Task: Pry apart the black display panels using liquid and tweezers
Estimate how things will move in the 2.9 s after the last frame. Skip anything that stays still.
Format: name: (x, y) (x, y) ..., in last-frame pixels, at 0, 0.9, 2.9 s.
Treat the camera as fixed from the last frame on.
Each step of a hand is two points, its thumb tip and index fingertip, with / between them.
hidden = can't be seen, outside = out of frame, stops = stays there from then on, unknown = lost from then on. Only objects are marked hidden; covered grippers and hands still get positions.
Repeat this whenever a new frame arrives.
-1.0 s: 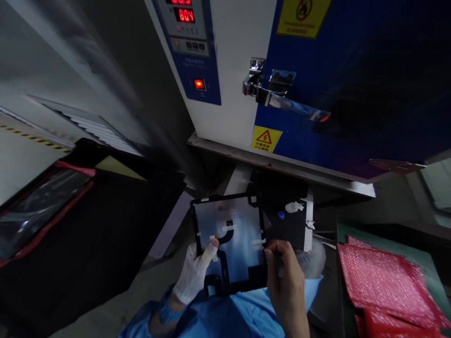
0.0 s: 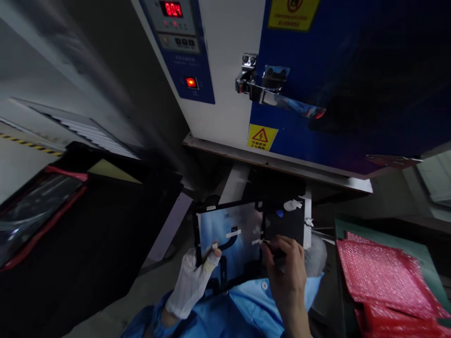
black display panel: (231, 243) (238, 245) (221, 242)
right hand: (267, 241)/(266, 242) (261, 244)/(264, 251) (252, 220)/(248, 205)

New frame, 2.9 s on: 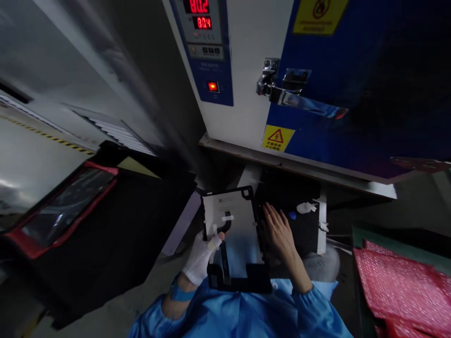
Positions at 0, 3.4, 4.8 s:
black display panel: (235, 239) (270, 265) (282, 244)
translucent squeeze bottle: (304, 207) (304, 207) (350, 298)
right hand: (264, 221)/(260, 207) (300, 288)/(304, 240) (342, 296)/(337, 297)

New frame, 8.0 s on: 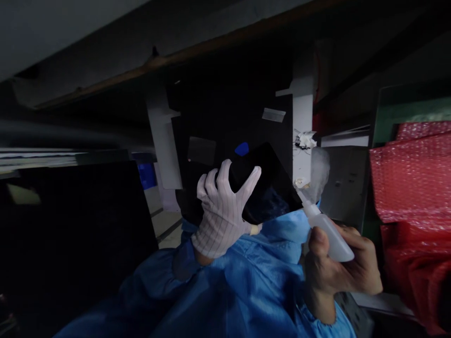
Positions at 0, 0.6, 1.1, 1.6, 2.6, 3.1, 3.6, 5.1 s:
black display panel: (252, 190) (253, 189) (252, 189) (251, 189) (195, 222) (192, 228) (188, 234) (250, 170)
translucent squeeze bottle: (328, 234) (338, 258) (339, 258) (319, 237) (254, 106) (233, 86) (233, 93) (233, 93)
small metal razor blade: (273, 115) (273, 115) (273, 115) (273, 115) hidden hidden hidden (308, 159)
left hand: (260, 223)/(252, 168) (257, 214)/(252, 165) (258, 221)/(254, 163) (260, 220)/(256, 162) (208, 257)/(166, 186) unknown
right hand: (309, 222)/(319, 223) (320, 241)/(326, 247) (328, 241)/(331, 241) (311, 219)/(323, 224) (262, 120)/(282, 108) (246, 117)/(264, 93) (271, 97)/(288, 100) (305, 164)/(305, 173)

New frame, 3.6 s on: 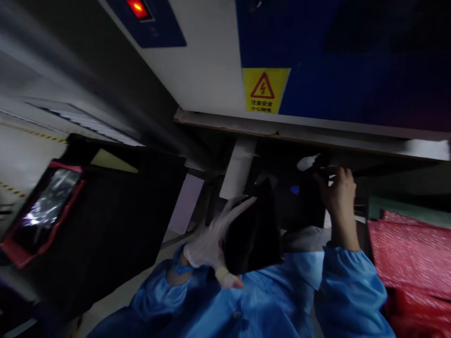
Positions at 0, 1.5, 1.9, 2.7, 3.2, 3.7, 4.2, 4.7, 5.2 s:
black display panel: (252, 235) (285, 208) stops
left hand: (247, 283)/(254, 198) (284, 236)/(304, 198) stops
right hand: (312, 170)/(320, 175) (333, 212)/(330, 219) (332, 212)/(329, 220) (333, 212)/(330, 223) (329, 216)/(328, 227) (328, 216)/(328, 226) stops

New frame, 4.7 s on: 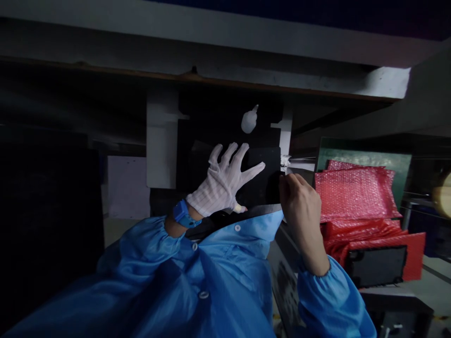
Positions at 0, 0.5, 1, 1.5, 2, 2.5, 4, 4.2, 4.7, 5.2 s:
black display panel: (237, 178) (238, 178) (237, 176) (238, 176) (258, 202) (211, 208) (272, 311) (272, 311) (275, 298) (265, 290)
small metal razor blade: (283, 174) (283, 174) (283, 174) (296, 176) (265, 169) (236, 162) stops
left hand: (242, 208)/(257, 162) (242, 208)/(257, 163) (242, 206)/(258, 162) (241, 204)/(260, 159) (238, 239)/(265, 158) (212, 259)/(230, 185) (252, 302)/(269, 288) (253, 303)/(270, 293) (252, 295)/(269, 287) (252, 284)/(266, 281)
right hand: (283, 180)/(280, 188) (282, 181)/(279, 188) (282, 180)/(278, 187) (295, 173)/(296, 192) (277, 155)/(278, 175) (250, 179)/(263, 173) (262, 328)/(262, 321) (264, 329)/(264, 326) (263, 306)/(265, 304) (253, 296)/(257, 286)

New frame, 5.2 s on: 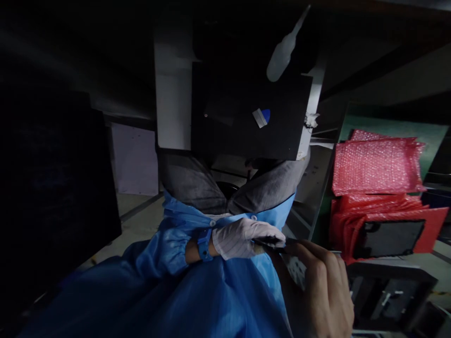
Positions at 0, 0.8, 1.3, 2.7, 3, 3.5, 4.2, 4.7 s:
black display panel: (288, 247) (274, 234) (272, 237) (309, 256) (299, 259) (284, 252) (282, 249) (279, 250)
translucent squeeze bottle: (281, 56) (281, 56) (281, 56) (267, 228) (250, 234) (231, 235) (220, 239) (226, 237)
left hand: (272, 244)/(284, 243) (267, 242)/(277, 221) (240, 144)/(241, 130) (271, 235)/(270, 232) (258, 235)/(260, 229) (227, 238)/(239, 220) (220, 238)/(230, 230) (225, 231)/(230, 226)
right hand: (279, 249)/(284, 241) (270, 233)/(270, 225) (285, 248)/(282, 232) (333, 286)/(319, 264) (312, 299)/(284, 271) (294, 282)/(281, 258) (289, 274)/(279, 255) (286, 275)/(276, 254)

